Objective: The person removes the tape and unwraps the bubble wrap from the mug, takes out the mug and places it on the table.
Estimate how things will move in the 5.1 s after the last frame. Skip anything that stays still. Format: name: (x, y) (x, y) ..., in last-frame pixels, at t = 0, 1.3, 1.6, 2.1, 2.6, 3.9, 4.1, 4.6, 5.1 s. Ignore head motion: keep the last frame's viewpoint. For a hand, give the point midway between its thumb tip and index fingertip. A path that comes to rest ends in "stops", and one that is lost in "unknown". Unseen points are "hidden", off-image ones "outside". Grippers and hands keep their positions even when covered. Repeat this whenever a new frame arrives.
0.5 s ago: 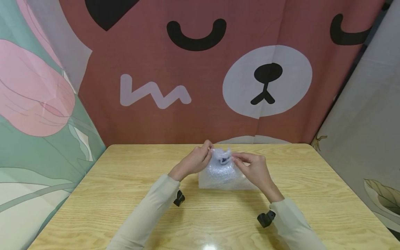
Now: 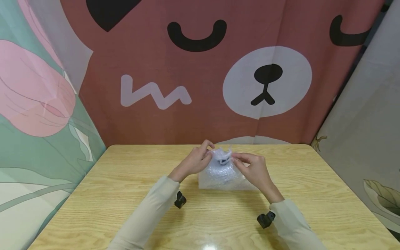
clear bubble wrap sheet: (224, 172) (223, 170) (223, 169) (222, 167) (221, 166) (218, 177) (220, 180) (225, 188) (226, 197)
left hand: (215, 151) (204, 148) (202, 147) (199, 148) (195, 151) (191, 178) (195, 185) (202, 200) (207, 225)
right hand: (234, 158) (238, 157) (240, 156) (243, 156) (244, 157) (248, 179) (248, 183) (250, 193) (252, 204)

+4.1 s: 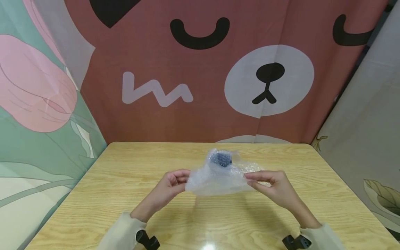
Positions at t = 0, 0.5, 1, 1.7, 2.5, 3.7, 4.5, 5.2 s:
clear bubble wrap sheet: (221, 178) (226, 186) (227, 195) (227, 198) (226, 198) (228, 199) (225, 194) (225, 195)
left hand: (197, 182) (203, 197) (208, 222) (208, 237) (208, 222) (237, 199) (244, 217) (241, 220)
right hand: (250, 181) (251, 191) (254, 202) (252, 211) (253, 209) (254, 168) (246, 175) (245, 181)

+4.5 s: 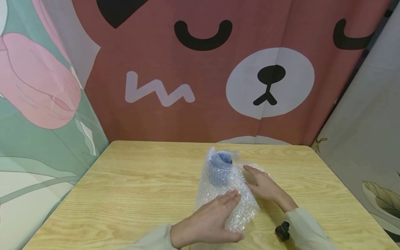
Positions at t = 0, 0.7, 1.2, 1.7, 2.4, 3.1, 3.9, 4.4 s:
clear bubble wrap sheet: (225, 193) (225, 193) (225, 193) (224, 192) (225, 194) (216, 195) (207, 196) (205, 196)
left hand: (243, 215) (241, 218) (243, 221) (239, 213) (220, 194) (197, 182) (176, 175) (167, 176)
right hand: (246, 175) (245, 181) (244, 183) stops

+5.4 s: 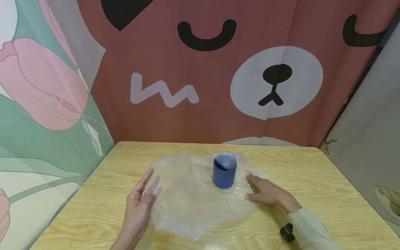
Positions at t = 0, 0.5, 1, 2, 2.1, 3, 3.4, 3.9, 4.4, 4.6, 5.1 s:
left hand: (154, 183) (149, 186) (146, 189) (141, 203) (140, 203) (140, 205) (139, 199) (132, 191) (135, 176) (139, 168) (159, 156)

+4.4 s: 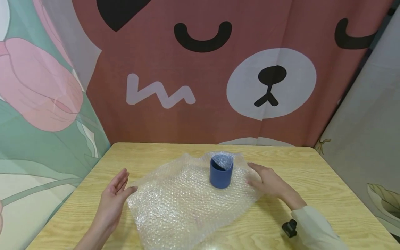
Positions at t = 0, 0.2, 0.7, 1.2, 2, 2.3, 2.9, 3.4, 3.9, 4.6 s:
left hand: (131, 177) (136, 169) (155, 157) (179, 153) (199, 155) (202, 156) (206, 156) (209, 155) (209, 155) (209, 150)
right hand: (250, 172) (250, 168) (250, 158) (246, 157) (239, 157) (236, 159) (236, 159) (234, 158) (234, 156) (235, 147)

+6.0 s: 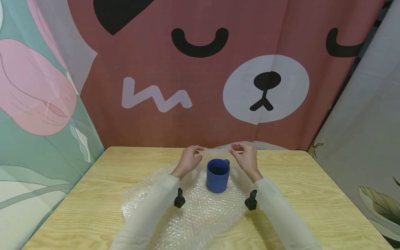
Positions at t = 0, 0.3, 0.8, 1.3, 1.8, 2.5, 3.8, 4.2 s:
left hand: (205, 153) (205, 154) (205, 155) (205, 163) (203, 172) unknown
right hand: (232, 147) (233, 149) (230, 154) (231, 159) (230, 167) (231, 169) (227, 158) (226, 160)

